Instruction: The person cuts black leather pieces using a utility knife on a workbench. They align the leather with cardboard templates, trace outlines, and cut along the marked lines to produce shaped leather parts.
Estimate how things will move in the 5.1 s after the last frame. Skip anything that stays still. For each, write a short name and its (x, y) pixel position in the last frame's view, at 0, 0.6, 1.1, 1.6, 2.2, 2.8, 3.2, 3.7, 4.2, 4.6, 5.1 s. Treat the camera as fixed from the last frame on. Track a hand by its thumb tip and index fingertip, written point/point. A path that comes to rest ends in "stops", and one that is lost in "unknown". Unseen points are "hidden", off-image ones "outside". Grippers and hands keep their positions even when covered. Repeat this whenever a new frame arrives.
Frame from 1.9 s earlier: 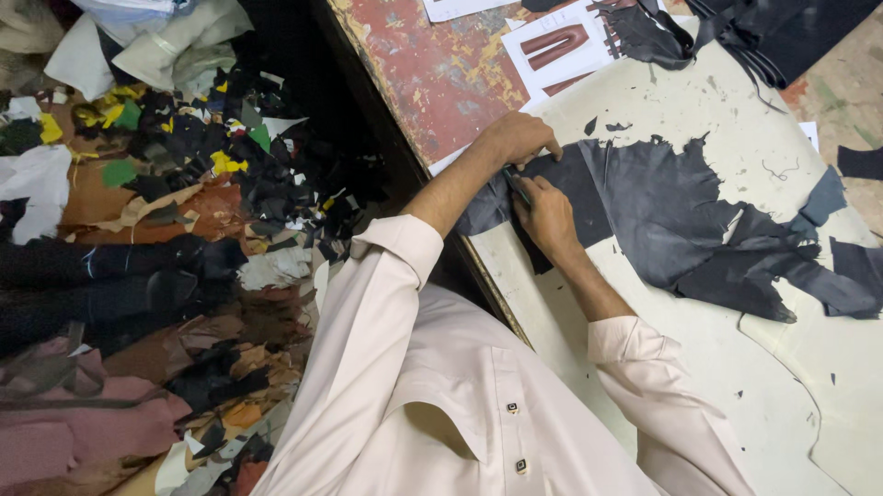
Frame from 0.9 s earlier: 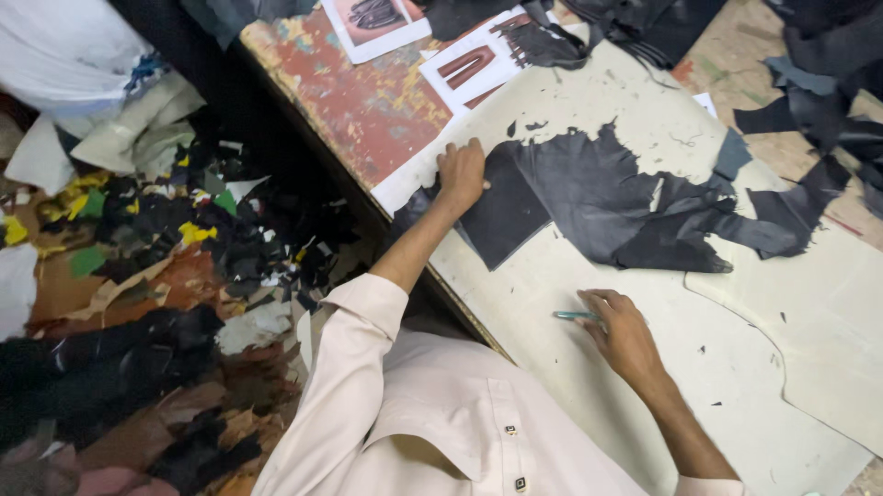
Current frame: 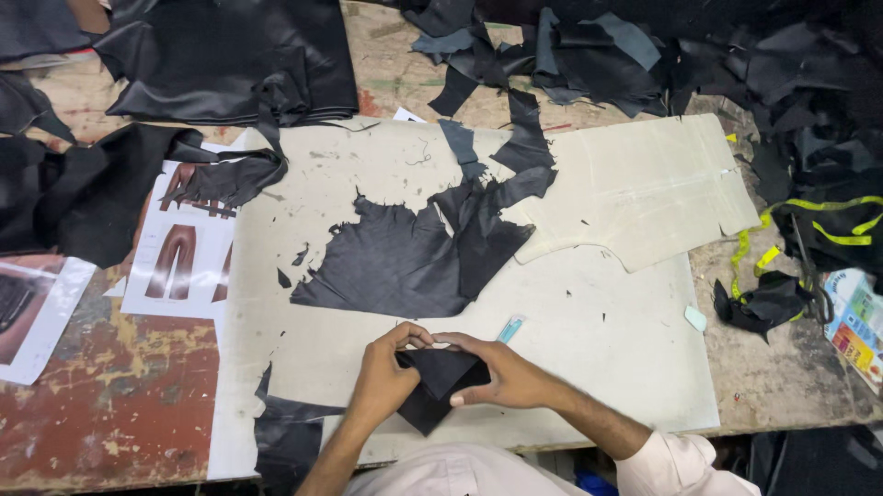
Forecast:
teal utility knife: (510, 331) (510, 331) (510, 331) (548, 318) (533, 262) (631, 298) (609, 421) (587, 398) (561, 276) (543, 103) (464, 75)
rectangular black leather piece: (439, 382) (616, 55) hidden hidden hidden hidden hidden hidden hidden hidden hidden
wide ragged black leather piece: (407, 259) (407, 259) (407, 259) (407, 259) (407, 259) (453, 246) (456, 319) (461, 318) (455, 240) (450, 80) (429, 102)
small black leather offcut with thin tail: (287, 434) (287, 434) (274, 434) (283, 342) hidden hidden hidden hidden hidden hidden hidden
blue-grey leather scrap: (461, 146) (461, 146) (461, 146) (461, 146) (461, 146) (461, 146) (461, 146) (461, 146) (461, 146) (461, 146) (438, 151)
left hand: (417, 366)/(428, 342) (406, 335)/(402, 317) (270, 440)/(234, 440) (250, 351)/(253, 328) (237, 395)/(207, 384) (351, 282)/(336, 276) (352, 322)/(337, 313) (365, 324)/(360, 305) (441, 218)/(469, 207) (451, 153)/(455, 127) (427, 161)/(432, 142)
right hand: (457, 394)/(437, 340) (623, 76)/(624, 52) (525, 236)/(513, 229) (557, 322)/(558, 313) (537, 255)/(529, 247) (640, 306)/(643, 295) (607, 425)/(618, 405) (586, 402)/(590, 385) (538, 282)/(532, 255) (533, 115)/(541, 90) (468, 95)/(457, 74)

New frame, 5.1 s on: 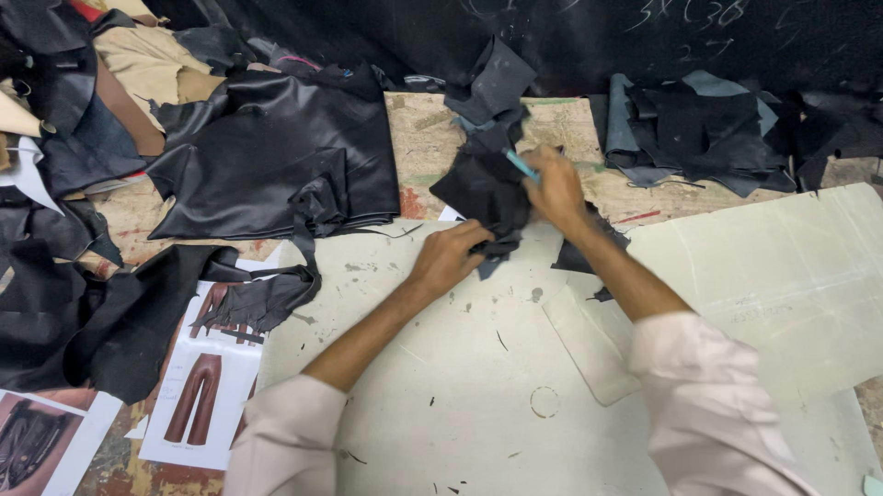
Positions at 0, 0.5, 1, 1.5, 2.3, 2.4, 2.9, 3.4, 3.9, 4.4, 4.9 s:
teal utility knife: (523, 167) outside (584, 429) (498, 356) (518, 235) (512, 247) outside outside outside outside outside
wide ragged black leather piece: (483, 193) (426, 382) (449, 365) (445, 346) (519, 255) (514, 264) (551, 264) stops
long branching black leather piece: (494, 94) (489, 318) (495, 295) (479, 145) (291, 434) (272, 461) hidden outside (587, 454) (519, 459) outside
blue-grey leather scrap: (493, 259) (460, 272) (432, 283) (432, 283) hidden hidden hidden hidden hidden hidden hidden
angular black leather scrap: (586, 248) (551, 361) (558, 355) hidden hidden hidden hidden hidden hidden hidden hidden
left hand: (481, 258)/(487, 238) (398, 417)/(446, 398) (479, 221)/(489, 179) (416, 39)/(421, 43) unknown
right hand: (529, 181)/(515, 160) outside/(538, 481) (570, 433)/(563, 388) (521, 348)/(501, 317) (500, 259)/(487, 194) (490, 268)/(472, 191) outside/(530, 473) outside outside (728, 402)/(734, 377) (460, 416)/(464, 365)

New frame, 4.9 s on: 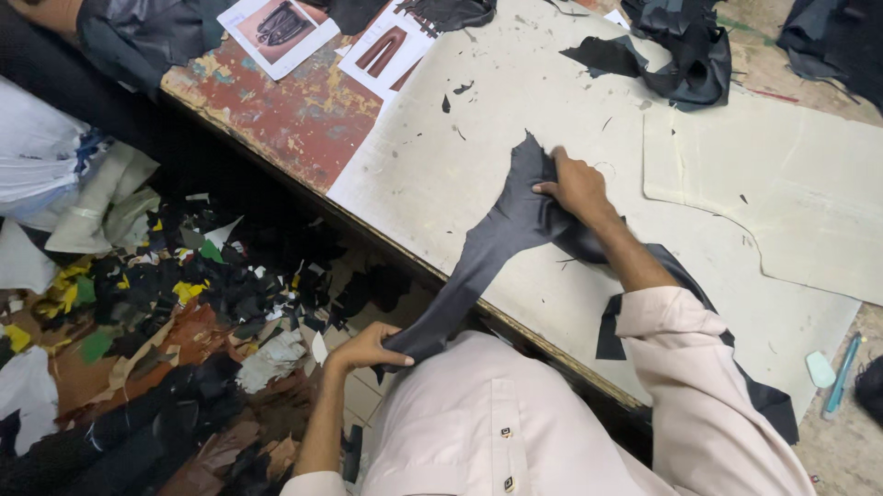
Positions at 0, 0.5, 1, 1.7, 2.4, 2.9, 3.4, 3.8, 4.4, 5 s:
long branching black leather piece: (517, 220) (656, 277) (639, 325) (618, 253) (621, 262) (609, 254) (618, 256) (613, 251) (608, 259) (608, 259)
left hand: (410, 361)/(413, 346) (416, 270)/(414, 261) (437, 174)/(437, 160) (469, 207)/(462, 184) (503, 193)/(484, 167) (522, 180)/(507, 155) (529, 154)/(532, 143) (532, 150)/(538, 117) (517, 225)/(518, 178) (633, 310)/(620, 255)
right hand: (532, 190)/(555, 161) (708, 299)/(726, 296) (766, 396)/(773, 373) (592, 311)/(650, 282) (508, 275)/(536, 231) (626, 324)/(696, 310) (514, 286)/(550, 231) (445, 261)/(469, 202) (644, 340)/(684, 300) (701, 354)/(725, 316)

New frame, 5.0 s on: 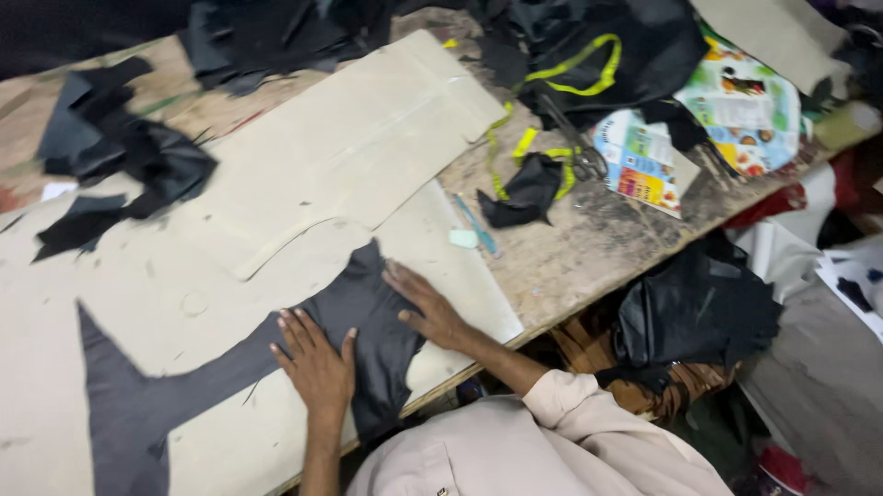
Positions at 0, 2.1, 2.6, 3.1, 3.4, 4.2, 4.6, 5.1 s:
cream cardboard template with taped seam: (780, 34) outside outside (322, 266) (310, 254) (281, 266) (280, 265) (297, 260)
right hand: (397, 318)/(385, 273) outside (456, 54)/(423, 34) (354, 301)/(312, 306) (363, 297)/(326, 300) (352, 313)/(318, 319) (348, 318)/(316, 326) (356, 318)/(320, 325)

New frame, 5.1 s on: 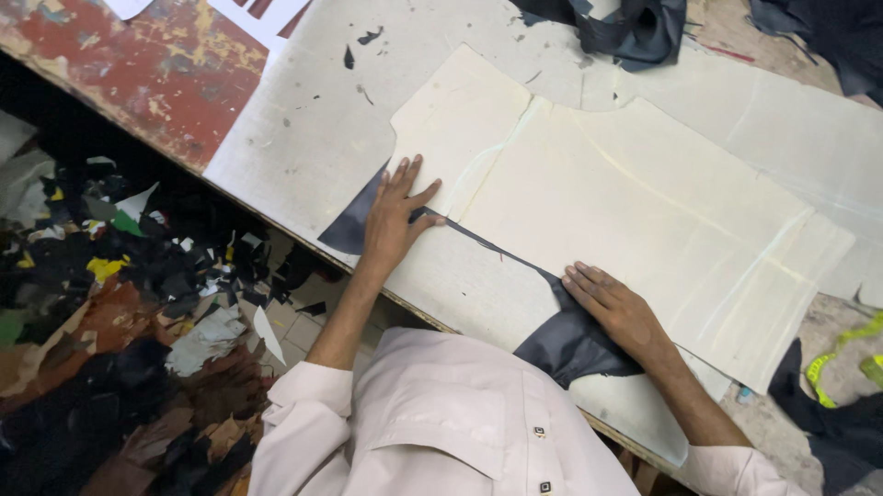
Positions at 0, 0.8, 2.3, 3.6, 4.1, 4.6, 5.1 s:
teal utility knife: (744, 394) (746, 394) (740, 339) (504, 230) (603, 283) (710, 347) (665, 328)
cream cardboard template with taped seam: (607, 207) (589, 200) (605, 180) (605, 180) (605, 180) (605, 180) (615, 192)
left hand: (444, 224)/(440, 185) (472, 228)/(433, 185) (383, 146)/(405, 136) (401, 123)/(433, 109) unknown
right hand: (590, 303)/(566, 275) (715, 402)/(726, 387) (755, 361)/(759, 335) (507, 237)/(486, 220) (604, 290)/(582, 269) (728, 365)/(698, 331) (660, 337)/(666, 304)

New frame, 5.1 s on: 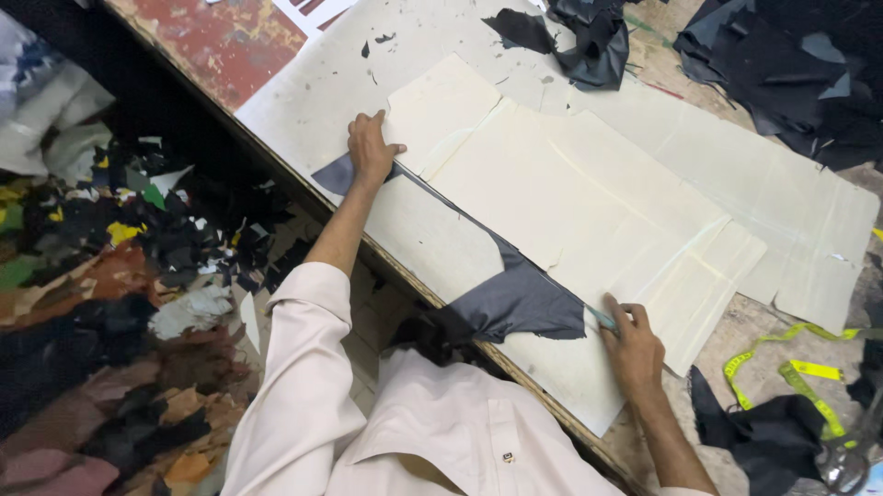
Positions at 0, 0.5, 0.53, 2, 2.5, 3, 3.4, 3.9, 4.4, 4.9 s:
teal utility knife: (603, 318) (627, 304) (627, 305) (527, 219) (405, 142) (456, 186) (498, 222) (553, 269) (657, 361) (598, 314)
cream cardboard template with taped seam: (573, 200) (585, 185) (586, 185) (576, 177) (571, 166) stops
left hand: (408, 144)/(383, 100) (403, 117)/(403, 97) (403, 117)/(404, 98) (399, 133)/(422, 129) (392, 156)/(419, 94) (386, 155)/(423, 106) (383, 152)/(423, 110) (380, 152)/(421, 113) (383, 150)/(391, 100) (395, 155)/(400, 115)
right hand: (600, 329)/(607, 299) (617, 304)/(625, 285) (618, 305)/(625, 286) (535, 234)/(521, 206) (419, 158)/(409, 136) (430, 176)/(422, 154) (496, 229)/(488, 208) (563, 287)/(554, 265) (664, 385)/(655, 349) (589, 307)/(604, 312)

